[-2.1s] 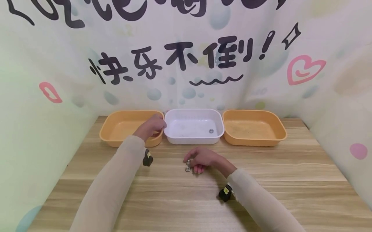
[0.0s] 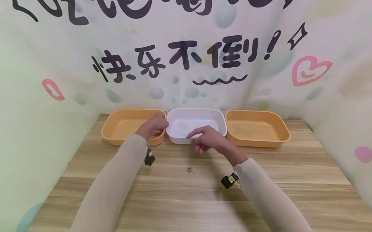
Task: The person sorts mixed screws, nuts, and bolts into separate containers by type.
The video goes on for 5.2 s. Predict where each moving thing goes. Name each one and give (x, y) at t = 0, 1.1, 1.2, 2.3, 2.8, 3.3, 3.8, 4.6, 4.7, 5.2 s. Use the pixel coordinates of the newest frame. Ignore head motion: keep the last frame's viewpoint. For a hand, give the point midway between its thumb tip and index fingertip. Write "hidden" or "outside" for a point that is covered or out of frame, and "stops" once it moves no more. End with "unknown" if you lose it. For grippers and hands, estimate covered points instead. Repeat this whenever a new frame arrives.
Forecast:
silver hex nut: (189, 169) (189, 169) (189, 169) (191, 139) (193, 129) stops
left hand: (168, 125) (168, 125) (168, 125) (168, 125) (168, 125) (167, 125) (175, 108) (195, 169) (197, 171) (195, 172)
right hand: (188, 141) (187, 171) (187, 171) (189, 140) (193, 124) (196, 124) (239, 100) (282, 122) (279, 124) unknown

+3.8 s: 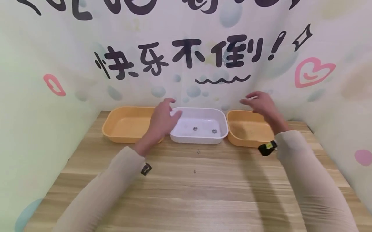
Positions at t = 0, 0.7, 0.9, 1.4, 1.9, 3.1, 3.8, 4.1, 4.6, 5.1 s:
tiny metal screw: (195, 171) (195, 171) (195, 171) (195, 170) (195, 172) (234, 131) hidden hidden hidden hidden
left hand: (178, 107) (196, 168) (198, 170) (196, 171) (197, 173) (235, 131) (242, 123) (242, 121) (224, 129) (201, 154)
right hand: (242, 100) (284, 123) (281, 125) unknown

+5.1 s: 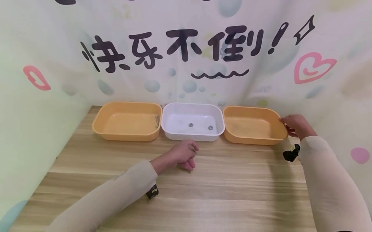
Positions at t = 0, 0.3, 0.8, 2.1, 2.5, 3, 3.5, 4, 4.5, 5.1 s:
tiny metal screw: hidden hidden (194, 150) (209, 144) (228, 131) (234, 126) hidden hidden hidden hidden
left hand: (196, 152) (194, 151) (194, 151) (210, 148) (229, 135) (235, 126) (237, 126) (233, 130) (221, 141) (207, 149)

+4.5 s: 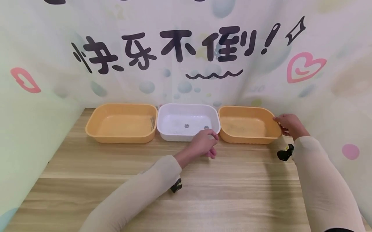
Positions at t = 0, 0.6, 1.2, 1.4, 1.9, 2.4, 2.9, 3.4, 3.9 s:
tiny metal screw: hidden hidden (195, 145) (195, 146) (197, 148) (207, 148) (226, 133) (230, 122) (232, 124)
left hand: (217, 141) (203, 150) (196, 148) (196, 149) (197, 152) (208, 152) (227, 136) (230, 122) (231, 125)

